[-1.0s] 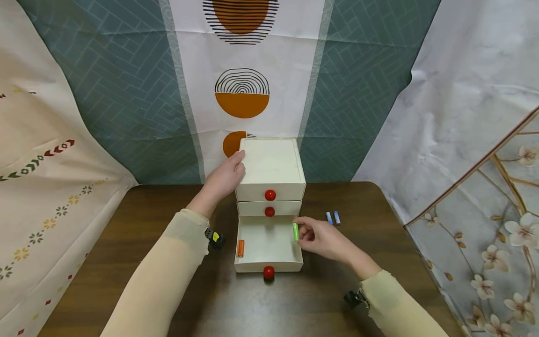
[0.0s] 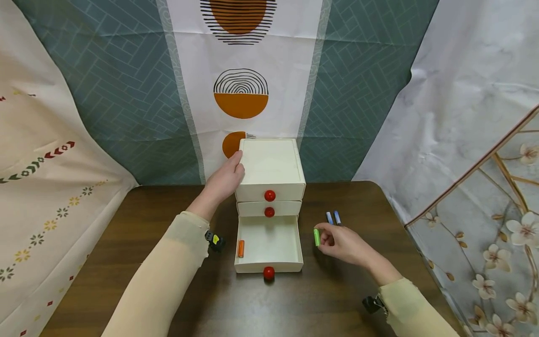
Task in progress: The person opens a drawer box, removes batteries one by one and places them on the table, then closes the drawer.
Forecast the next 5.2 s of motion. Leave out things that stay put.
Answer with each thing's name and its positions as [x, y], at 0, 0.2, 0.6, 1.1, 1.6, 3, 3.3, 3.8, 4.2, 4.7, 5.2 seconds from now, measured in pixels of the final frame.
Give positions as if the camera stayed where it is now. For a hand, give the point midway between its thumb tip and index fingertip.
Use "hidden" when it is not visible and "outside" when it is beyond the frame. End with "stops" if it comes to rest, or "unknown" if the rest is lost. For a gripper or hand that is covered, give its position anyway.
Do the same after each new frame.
light green battery: [317, 237] [320, 238] [326, 242] [335, 248] [338, 255] [339, 261] stops
right hand: [316, 239] [318, 241] [324, 244] [332, 248] [335, 257] [335, 265] [336, 265] [335, 265] [335, 265] [335, 263] [329, 250]

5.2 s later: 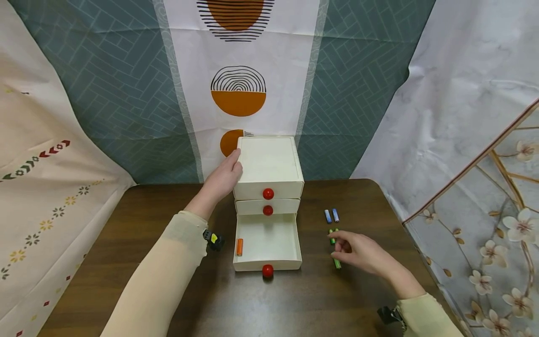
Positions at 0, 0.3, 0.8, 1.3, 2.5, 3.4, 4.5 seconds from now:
right hand: [327, 248] [321, 243] [303, 241] [287, 241] [260, 239] [250, 242] [242, 249]

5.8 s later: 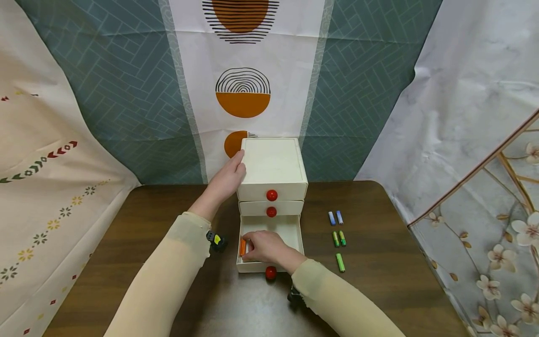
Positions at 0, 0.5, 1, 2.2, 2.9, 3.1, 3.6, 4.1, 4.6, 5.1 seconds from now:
orange battery: [243, 247] [243, 247] [243, 247] [244, 246] [246, 245] [248, 243] [254, 239] [259, 239] [264, 240] [269, 238]
right hand: [242, 253] [245, 255] [244, 252] [243, 251] [243, 248] [246, 246] [251, 242] [255, 240] [260, 241] [265, 240]

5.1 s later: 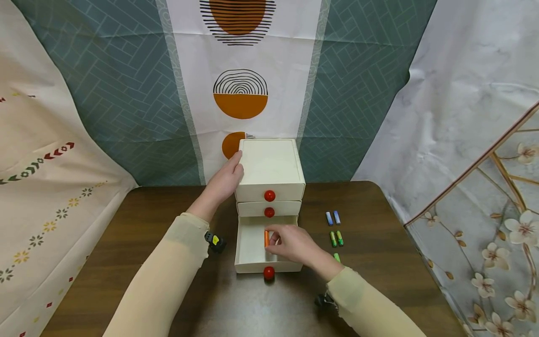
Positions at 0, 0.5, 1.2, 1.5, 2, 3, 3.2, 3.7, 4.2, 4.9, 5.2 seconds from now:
orange battery: [267, 239] [271, 238] [281, 237] [284, 236] [291, 235] [306, 237] [310, 237] [317, 237] [327, 237] [338, 240] [342, 243]
right hand: [263, 241] [268, 240] [278, 239] [281, 239] [288, 239] [304, 239] [306, 239] [314, 239] [323, 239] [334, 242] [338, 245]

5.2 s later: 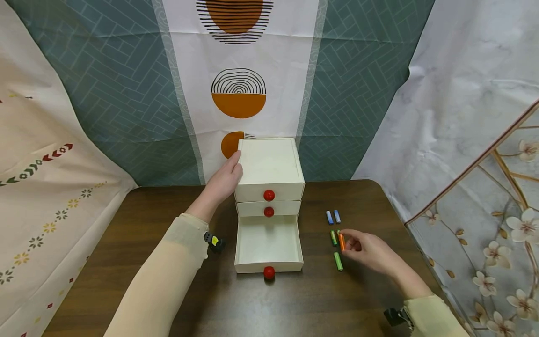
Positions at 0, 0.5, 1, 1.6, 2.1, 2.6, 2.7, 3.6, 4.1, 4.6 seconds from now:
orange battery: [342, 242] [347, 249] [350, 258] [348, 259] stops
right hand: [338, 244] [343, 250] [346, 260] [344, 261] [343, 261] [342, 261] [342, 261] [342, 260] [338, 255] [327, 254]

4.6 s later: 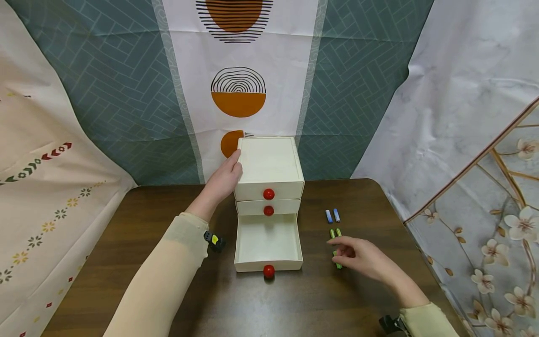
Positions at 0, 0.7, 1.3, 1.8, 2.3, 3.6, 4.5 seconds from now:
right hand: [327, 252] [311, 256] [298, 264] [286, 273] [276, 277] [264, 277] [264, 270]

